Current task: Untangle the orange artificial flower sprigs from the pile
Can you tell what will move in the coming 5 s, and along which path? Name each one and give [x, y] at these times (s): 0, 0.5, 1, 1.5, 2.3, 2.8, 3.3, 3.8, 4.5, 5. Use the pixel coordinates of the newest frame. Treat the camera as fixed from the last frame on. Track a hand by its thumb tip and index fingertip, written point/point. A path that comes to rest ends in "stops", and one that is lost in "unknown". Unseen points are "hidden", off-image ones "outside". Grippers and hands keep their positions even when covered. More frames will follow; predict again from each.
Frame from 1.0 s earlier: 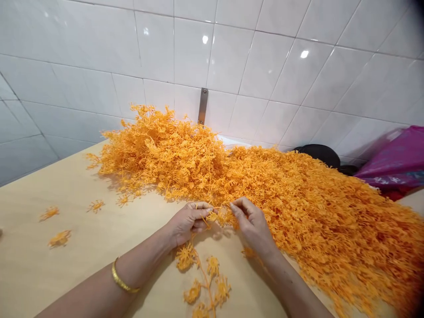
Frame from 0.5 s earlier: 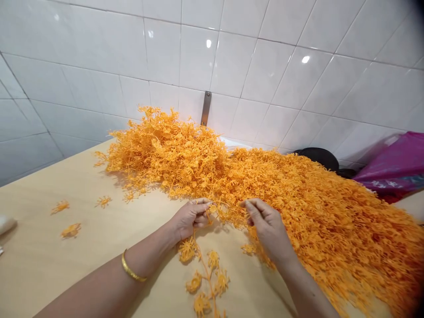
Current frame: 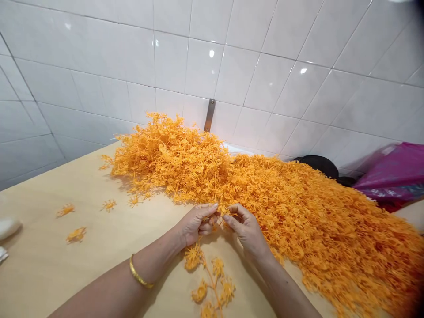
orange artificial flower sprig: [207, 263] [210, 265] [213, 271] [214, 272] [212, 276] [183, 269] [179, 294] [186, 284] [143, 256] [195, 245]
left hand: [219, 208]/[214, 215] [226, 214]/[222, 223] [226, 212]/[220, 221] [228, 214]/[223, 222] [217, 203]/[217, 210] [197, 193]/[195, 203] [223, 266]/[214, 274] [225, 222]/[215, 224] [203, 251]/[206, 257] [221, 198]/[216, 209]
right hand: [224, 215]/[226, 215] [235, 208]/[235, 217] [291, 191]/[288, 188] [232, 222]/[223, 215] [273, 220]/[265, 219] [226, 224]/[219, 217] [234, 236]/[237, 248] [217, 257]/[215, 265] [216, 177]/[212, 180] [255, 180]/[244, 185]

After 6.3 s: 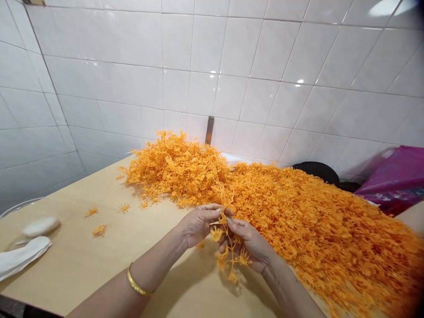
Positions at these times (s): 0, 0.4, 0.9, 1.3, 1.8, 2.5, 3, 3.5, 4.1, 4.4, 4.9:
orange artificial flower sprig: [225, 244] [225, 239] [220, 227] [211, 233] [206, 233] [214, 225] [218, 227] [210, 221] [217, 226] [218, 230] [220, 226]
left hand: [223, 214]/[226, 212] [224, 212]/[220, 210] [218, 197]/[216, 200] [226, 213]/[224, 215] [222, 214]/[222, 218] [209, 204]/[215, 202] [224, 218]/[222, 219] [220, 208]/[216, 209] [222, 208]/[219, 212] [228, 220]/[225, 223] [228, 213]/[227, 218]
right hand: [226, 220]/[220, 227] [233, 219]/[228, 224] [227, 204]/[224, 208] [225, 209]/[231, 218] [267, 189]/[269, 204] [224, 211]/[230, 220] [226, 210]/[228, 221] [255, 194]/[256, 201] [225, 209]/[228, 219] [226, 209]/[228, 219] [249, 194]/[250, 203]

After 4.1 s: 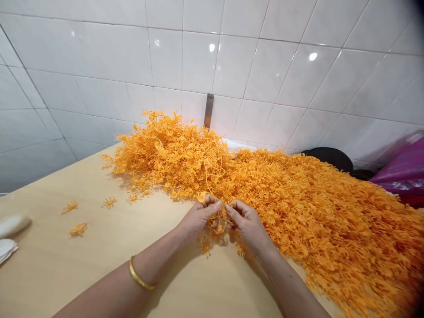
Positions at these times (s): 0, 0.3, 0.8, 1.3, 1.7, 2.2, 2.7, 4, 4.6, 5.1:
orange artificial flower sprig: [216, 224] [217, 229] [219, 227] [216, 226] [220, 227] [216, 227] [230, 234] [226, 224] [223, 211] [221, 206]
left hand: [222, 203]/[219, 207] [229, 217]/[225, 221] [230, 211]/[229, 217] [223, 207]/[220, 206] [228, 212]/[222, 215] [228, 209]/[229, 221] unknown
right hand: [227, 205]/[229, 216] [228, 205]/[230, 216] [256, 188]/[257, 198] [233, 203]/[229, 200] [232, 204]/[239, 215] [247, 198]/[244, 191] [228, 206]/[222, 200] [243, 191]/[243, 197] [234, 208]/[233, 205] [231, 209]/[235, 220]

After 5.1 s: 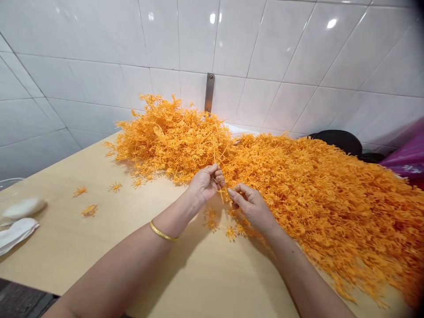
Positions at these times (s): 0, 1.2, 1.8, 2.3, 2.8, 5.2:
orange artificial flower sprig: [221, 189] [252, 107] [224, 250] [233, 242] [319, 274] hidden
left hand: [218, 165]/[217, 169] [259, 128]/[252, 138] [222, 280]/[219, 293] [208, 179]/[216, 155] [209, 169]/[211, 164] [202, 135]/[204, 137]
right hand: [231, 191]/[234, 201] [260, 210]/[254, 201] [241, 222]/[232, 224] [241, 246]/[232, 255] outside/[281, 302] unknown

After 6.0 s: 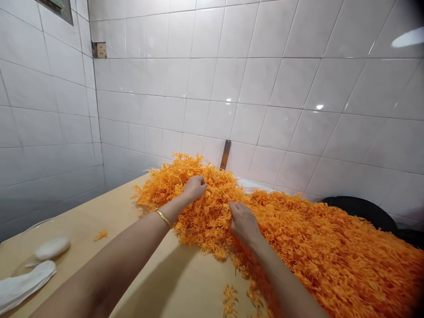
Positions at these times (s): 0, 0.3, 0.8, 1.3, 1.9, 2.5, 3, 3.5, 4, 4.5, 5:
left hand: [208, 187]/[205, 190] [217, 206]/[217, 209] [225, 221]/[231, 224] [222, 217]/[226, 198] [215, 196]/[215, 195] [212, 168]/[210, 171] [224, 201]/[221, 199] [217, 198]/[223, 196] [208, 202]/[216, 195] [218, 195]/[221, 197] [239, 211]/[240, 212]
right hand: [236, 217]/[226, 205] [255, 228]/[237, 211] [230, 189]/[226, 185] [229, 191]/[231, 196] [229, 199]/[230, 192] [220, 219]/[215, 203] [249, 191]/[246, 189] [246, 190]/[244, 194] [270, 178]/[268, 186] [269, 202]/[264, 202] [244, 183]/[243, 179]

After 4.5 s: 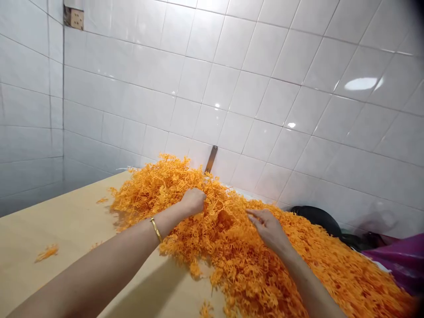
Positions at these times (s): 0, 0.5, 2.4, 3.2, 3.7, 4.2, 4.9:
bunch of orange artificial flower sprigs: hidden hidden [170, 186] [159, 141] [166, 157] [212, 275] [296, 312]
left hand: [202, 203]/[205, 204] [222, 220]/[223, 221] [174, 176]/[173, 177] [158, 88]/[162, 92] [189, 135]/[190, 144] unknown
right hand: [252, 213]/[247, 212] [228, 190]/[227, 187] [172, 215]/[180, 190] [180, 212]/[186, 191] [189, 203]/[186, 200] [208, 252]/[211, 255] [304, 287]/[317, 315]

